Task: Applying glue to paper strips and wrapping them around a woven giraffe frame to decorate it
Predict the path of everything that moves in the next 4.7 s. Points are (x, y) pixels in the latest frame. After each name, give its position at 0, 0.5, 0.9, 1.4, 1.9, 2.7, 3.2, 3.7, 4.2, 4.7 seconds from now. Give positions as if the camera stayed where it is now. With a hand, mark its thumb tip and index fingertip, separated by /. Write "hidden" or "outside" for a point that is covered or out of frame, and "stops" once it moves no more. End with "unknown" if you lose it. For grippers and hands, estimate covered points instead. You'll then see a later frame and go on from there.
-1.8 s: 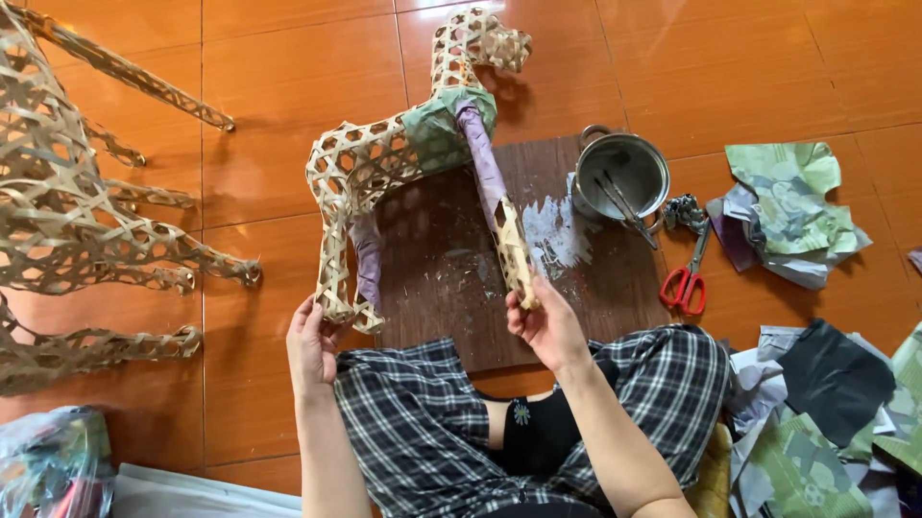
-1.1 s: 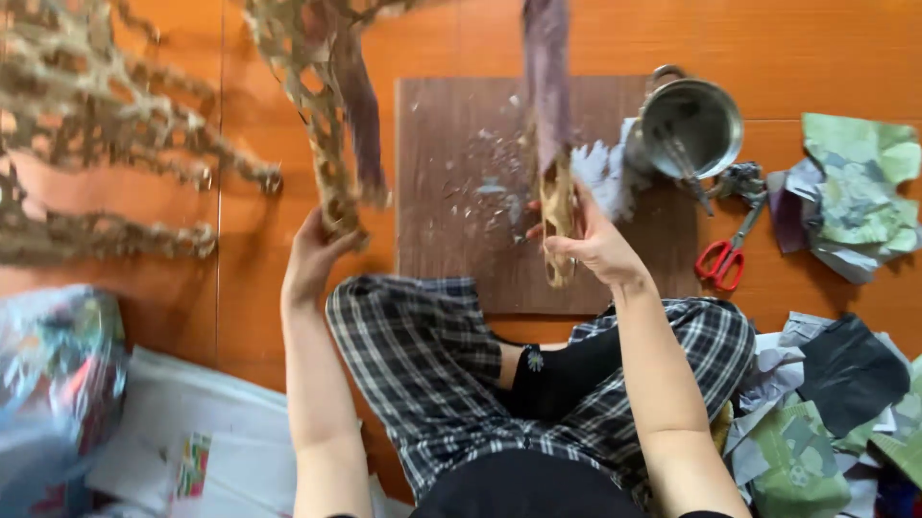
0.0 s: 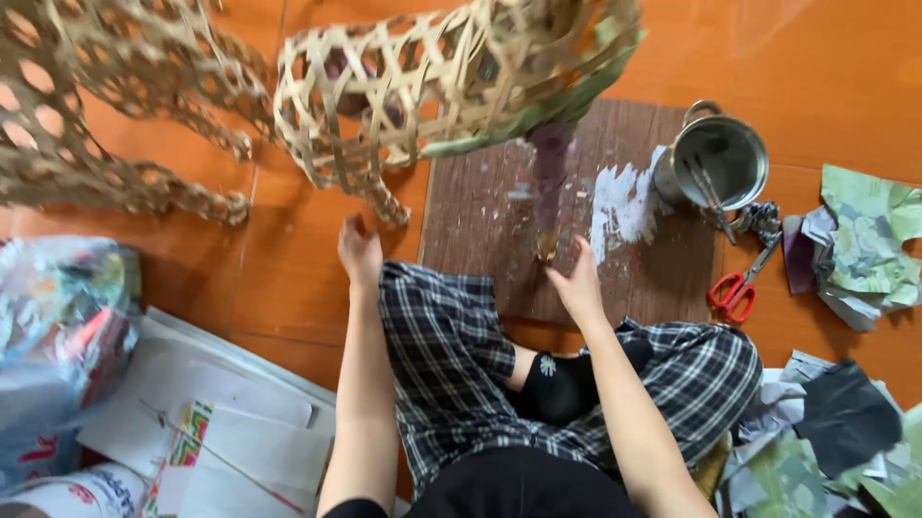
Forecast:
woven bamboo giraffe frame with green and purple paper: (483, 83) (483, 83) (489, 82) (489, 62) (594, 168) (574, 114) (557, 68) stops
yellow ribbon strip: hidden hidden hidden hidden outside outside outside outside outside (827, 431)
left hand: (377, 225)/(364, 216) (498, 148)/(501, 153) (584, 17)/(567, 11) (603, 42)/(621, 16) (740, 217)/(763, 216) unknown
right hand: (547, 269)/(577, 233) (577, 293)/(578, 282) (580, 299)/(581, 289) (565, 295)/(565, 282) (544, 255)/(546, 253) outside outside outside (759, 290)/(755, 258) (631, 233)/(620, 233)

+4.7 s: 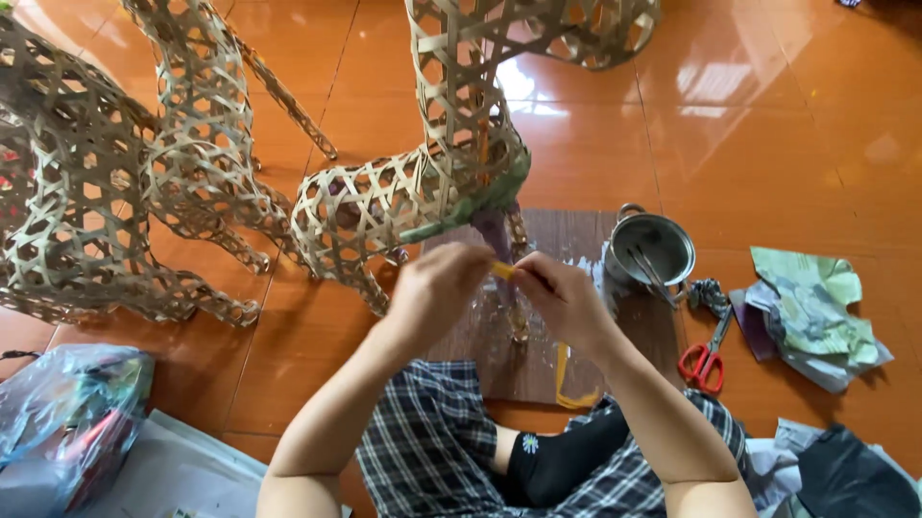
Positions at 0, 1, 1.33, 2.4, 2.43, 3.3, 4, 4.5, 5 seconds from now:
woven bamboo giraffe frame with green and purple paper: (432, 187) (401, 181) (412, 187) (435, 170) (436, 171) (436, 148) (437, 150) (438, 153) (458, 162)
yellow ribbon strip: (559, 353) (581, 369) (488, 234) (574, 130) (577, 133) (601, 174) (595, 189) (565, 190) (554, 212)
left hand: (485, 262)/(481, 259) (460, 143)/(459, 143) (469, 169)/(468, 140) (466, 154)/(467, 157) (470, 156)/(469, 164) (483, 158)/(489, 152) (484, 157)/(489, 166) (478, 146)/(477, 144) (486, 168)/(477, 172)
right hand: (513, 280)/(506, 281) (461, 379)/(455, 370) (518, 204)/(520, 204) (519, 166)/(516, 151) (521, 163)/(519, 153) (503, 149)/(491, 127) (488, 160)/(490, 132) (494, 149)/(478, 139) (532, 147)/(531, 145)

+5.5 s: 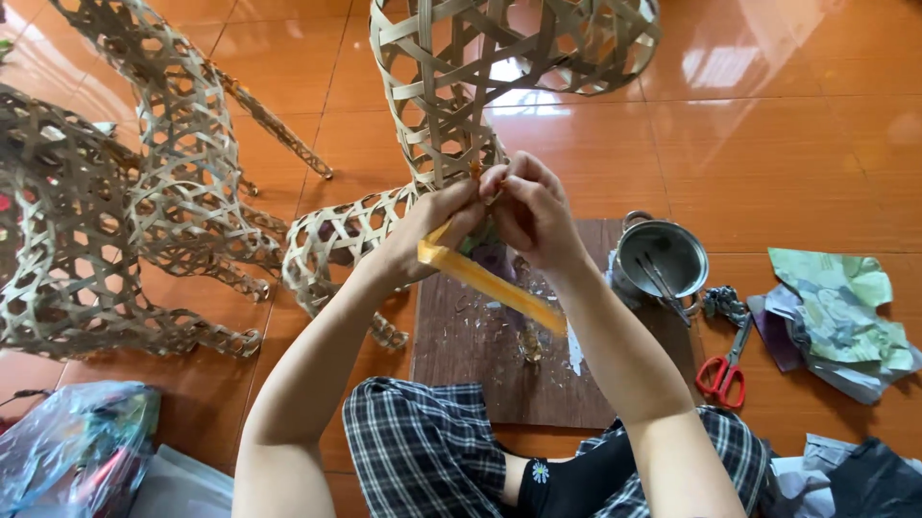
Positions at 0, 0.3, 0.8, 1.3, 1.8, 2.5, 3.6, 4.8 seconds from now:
woven bamboo giraffe frame with green and purple paper: (425, 201) (426, 207) (394, 183) (391, 184) (415, 203) (423, 205) (391, 181) (426, 209)
yellow ribbon strip: (454, 263) (539, 251) (481, 251) (545, 152) (515, 142) (470, 175) (443, 181) (458, 206)
red-handled scissors: (729, 364) (729, 364) (729, 364) (729, 364) (729, 364) (729, 364) (729, 364) (601, 334)
left hand: (478, 212)/(470, 226) (471, 214)/(473, 202) (458, 194)/(456, 171) (461, 191)/(463, 185) (467, 186)/(468, 151) (454, 199)/(459, 209) (434, 193)/(423, 209) (457, 228)/(453, 244)
right hand: (514, 178)/(518, 193) (492, 201)/(497, 188) (467, 197)/(474, 195) (461, 180)/(443, 156) (475, 196)/(472, 180) (481, 183)/(480, 171) (569, 309)/(562, 290) (601, 352)/(581, 332)

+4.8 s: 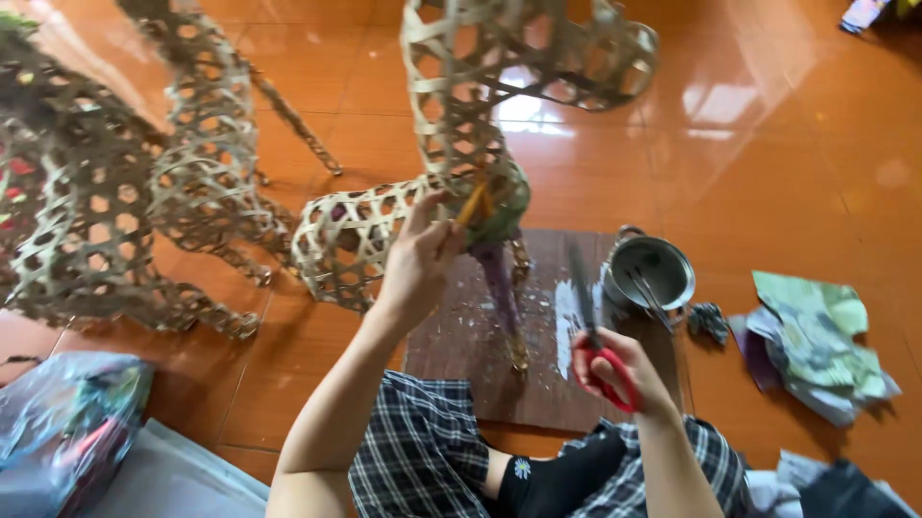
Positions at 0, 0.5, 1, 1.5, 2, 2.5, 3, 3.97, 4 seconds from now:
woven bamboo giraffe frame with green and purple paper: (432, 209) (423, 222) (427, 208) (427, 208) (427, 208) (468, 198) (470, 201) (460, 124) (461, 133)
yellow ribbon strip: (470, 209) (459, 236) (383, 285) (283, 514) outside outside outside hidden hidden
red-handled scissors: (596, 345) (490, 253) (695, 311) (716, 362) (705, 338) (717, 332) stops
left hand: (464, 230)/(459, 245) (463, 256)/(465, 266) (375, 321)/(378, 301) (265, 463)/(254, 491) (340, 349)/(334, 339) (426, 312)/(404, 288) (385, 286)/(390, 280) (351, 247)/(344, 247) (354, 246)/(348, 248)
right hand: (592, 363)/(573, 342) (547, 257)/(494, 262) (693, 321)/(672, 315) (708, 364)/(711, 365) (665, 339)/(669, 327) (517, 325)/(541, 288) (516, 307)/(534, 293) (508, 261)/(513, 255) (514, 258)/(516, 256)

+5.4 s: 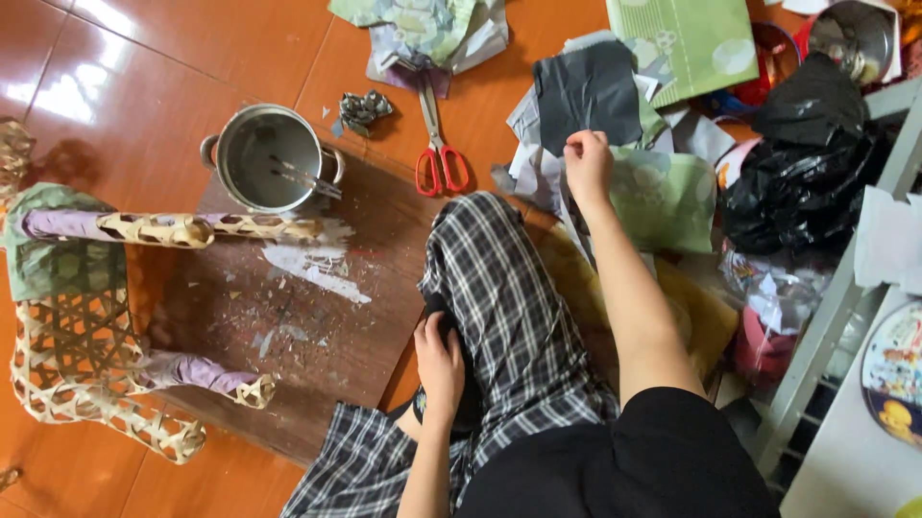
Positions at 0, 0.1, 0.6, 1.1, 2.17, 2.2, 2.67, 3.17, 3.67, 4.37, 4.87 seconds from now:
black paper sheet: (588, 95) (588, 95) (588, 95) (609, 90) (386, 133) (372, 144) stops
green patterned paper scrap: hidden hidden hidden hidden (601, 130) (601, 130) (601, 130) (372, 274) (348, 386) (287, 425) (305, 389)
left hand: (455, 332)/(441, 311) (454, 331)/(440, 312) (451, 336)/(437, 318) (450, 334)/(437, 316) (449, 332)/(435, 313) (449, 333)/(435, 313) (445, 334)/(431, 316) (406, 317)/(365, 289) (360, 365)/(354, 341) (314, 369)/(329, 360) (363, 373)/(354, 364)
right hand: (562, 151)/(566, 141) (552, 156)/(564, 135) (543, 164)/(554, 143) (576, 136)/(576, 136) (409, 170)/(414, 165) (423, 157)/(430, 159) (555, 168)/(563, 163) (415, 321)/(411, 314) (409, 286)/(386, 259) (404, 336)/(381, 312) (403, 261)/(403, 251)

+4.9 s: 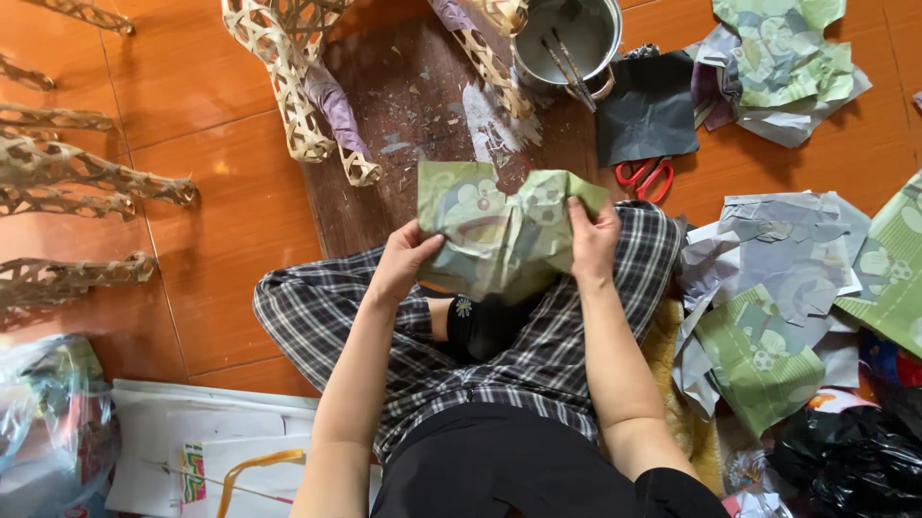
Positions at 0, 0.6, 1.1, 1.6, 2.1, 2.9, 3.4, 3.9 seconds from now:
green patterned paper scrap: (504, 230) (703, 87) outside outside outside outside outside hidden
large grey-white paper sheet: (785, 252) (785, 252) (785, 252) (785, 252) (785, 252) (802, 211) (654, 216) (548, 261)
left hand: (444, 242)/(442, 229) (460, 227)/(453, 201) (525, 274)/(539, 256) (522, 274)/(538, 257) (514, 270)/(529, 253) (517, 275)/(533, 259) (521, 246)/(510, 219) (448, 280)/(451, 261)
right hand: (568, 196)/(577, 189) (651, 140)/(649, 143) (821, 38)/(796, 51) (811, 164)/(822, 174) (885, 209)/(885, 198) (792, 253)/(799, 262) (519, 289)/(516, 275) (635, 206)/(673, 187)

